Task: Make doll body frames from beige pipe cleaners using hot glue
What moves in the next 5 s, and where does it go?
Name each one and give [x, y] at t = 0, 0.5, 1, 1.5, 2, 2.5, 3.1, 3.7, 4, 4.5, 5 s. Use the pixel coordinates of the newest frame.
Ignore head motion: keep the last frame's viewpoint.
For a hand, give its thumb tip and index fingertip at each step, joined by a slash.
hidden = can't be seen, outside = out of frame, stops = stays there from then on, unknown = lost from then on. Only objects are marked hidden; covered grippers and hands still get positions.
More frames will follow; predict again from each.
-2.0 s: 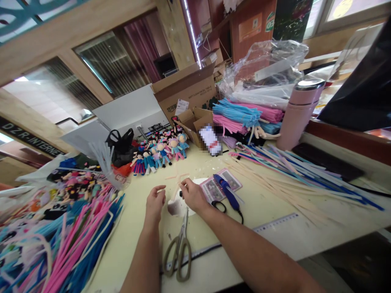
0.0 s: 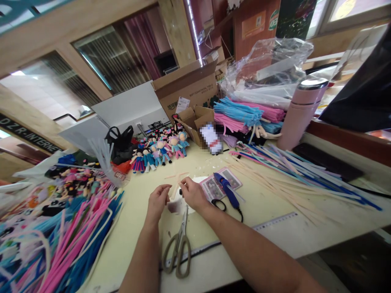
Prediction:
left hand: [170, 187]/[171, 187] [169, 187]/[169, 192] [169, 188]/[171, 185] [167, 190]/[171, 186] [170, 189]/[170, 185] [169, 187]/[172, 186] [164, 187]/[163, 188] [162, 192]/[160, 194] [161, 192]/[159, 194] [164, 193]/[163, 194] [166, 192]/[165, 201]

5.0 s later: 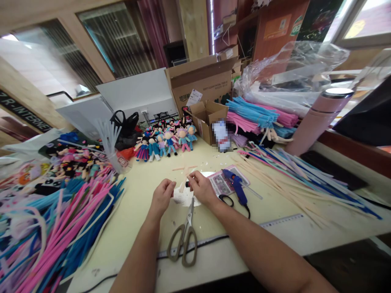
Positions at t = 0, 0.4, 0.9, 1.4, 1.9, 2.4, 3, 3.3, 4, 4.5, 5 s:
beige pipe-cleaner doll frame: [185, 176] [186, 175] [185, 175] [185, 176] [187, 176] [187, 177] [185, 178] [185, 178] [192, 172] [188, 181] [185, 177]
left hand: [175, 182]/[173, 191] [179, 188]/[179, 189] [177, 188]/[177, 188] [172, 189]/[174, 187] [176, 184]/[178, 185] [179, 187]/[183, 188] [176, 189]/[182, 186] [175, 187]/[179, 183] [179, 185]/[181, 187] [184, 189]/[182, 194] [183, 190]/[180, 195]
right hand: [190, 178]/[189, 181] [190, 177]/[189, 180] [190, 177]/[190, 181] [190, 177]/[190, 181] [189, 177]/[190, 180] [189, 177]/[190, 181] [187, 179]/[189, 182] [187, 181]/[187, 183] [188, 181]/[190, 180] [183, 189]/[187, 191] [185, 189]/[187, 192]

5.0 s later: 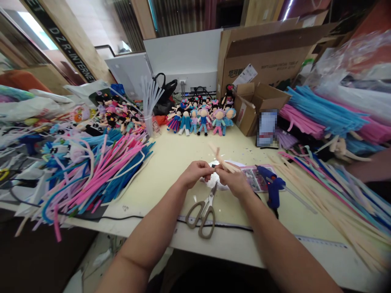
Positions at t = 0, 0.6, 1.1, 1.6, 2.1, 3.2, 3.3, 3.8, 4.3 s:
beige pipe-cleaner doll frame: [219, 158] [218, 159] [218, 162] [217, 165] [206, 161] [207, 158] [203, 157] [203, 157] [207, 159]
left hand: [216, 170]/[210, 174] [215, 170]/[210, 174] [215, 172]/[209, 175] [211, 161]/[213, 166] [208, 160]/[208, 160] [207, 162]/[208, 156] [206, 162]/[207, 156] [205, 159]/[208, 152] [208, 160]/[211, 159]
right hand: [217, 170]/[218, 173] [216, 171]/[217, 173] [215, 172]/[217, 175] [218, 173]/[216, 174] [213, 177]/[211, 164] [217, 167]/[214, 167] [221, 169]/[218, 165] [272, 210]/[276, 216] [266, 181]/[269, 184]

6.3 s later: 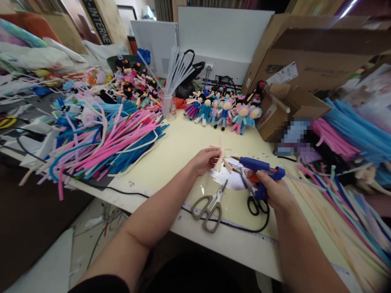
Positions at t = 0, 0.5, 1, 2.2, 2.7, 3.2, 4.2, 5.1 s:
left hand: [223, 151]/[221, 154] [227, 155]/[226, 156] [228, 155]/[226, 156] [227, 154]/[228, 153] [234, 151]/[231, 153] [230, 153]/[225, 155] stops
right hand: [254, 171]/[248, 175] [247, 174]/[244, 178] [245, 174]/[242, 175] [246, 173]/[240, 172] [252, 172]/[246, 174] [247, 173]/[244, 177] [247, 174]/[242, 172] [249, 174]/[245, 173]

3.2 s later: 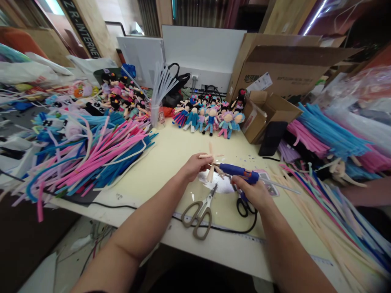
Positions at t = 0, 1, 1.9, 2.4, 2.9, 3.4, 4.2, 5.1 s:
blue hot glue gun: [240, 173] [240, 174] [242, 173] [242, 173] [243, 173] [243, 173] [244, 173] [257, 173]
right hand: [233, 176]/[231, 180] [233, 177]/[229, 176] [234, 177]/[232, 176] [235, 177]/[232, 176] [234, 176]/[232, 176] [235, 176]/[235, 180] [235, 176]/[236, 182] [251, 171]/[246, 181]

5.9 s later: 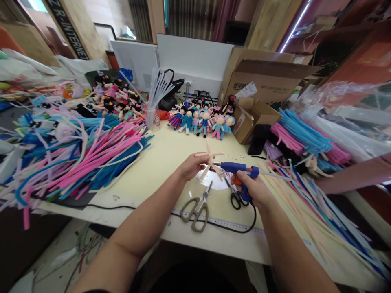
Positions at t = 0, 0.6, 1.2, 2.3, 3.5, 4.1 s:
blue hot glue gun: [241, 171] [258, 178] [259, 182] stops
single beige pipe cleaner: hidden hidden hidden outside [223, 172] [221, 171]
right hand: [236, 171]/[233, 181] [252, 179]/[251, 179] [299, 182]/[292, 180] outside [221, 168]/[222, 171] [220, 170]/[220, 174]

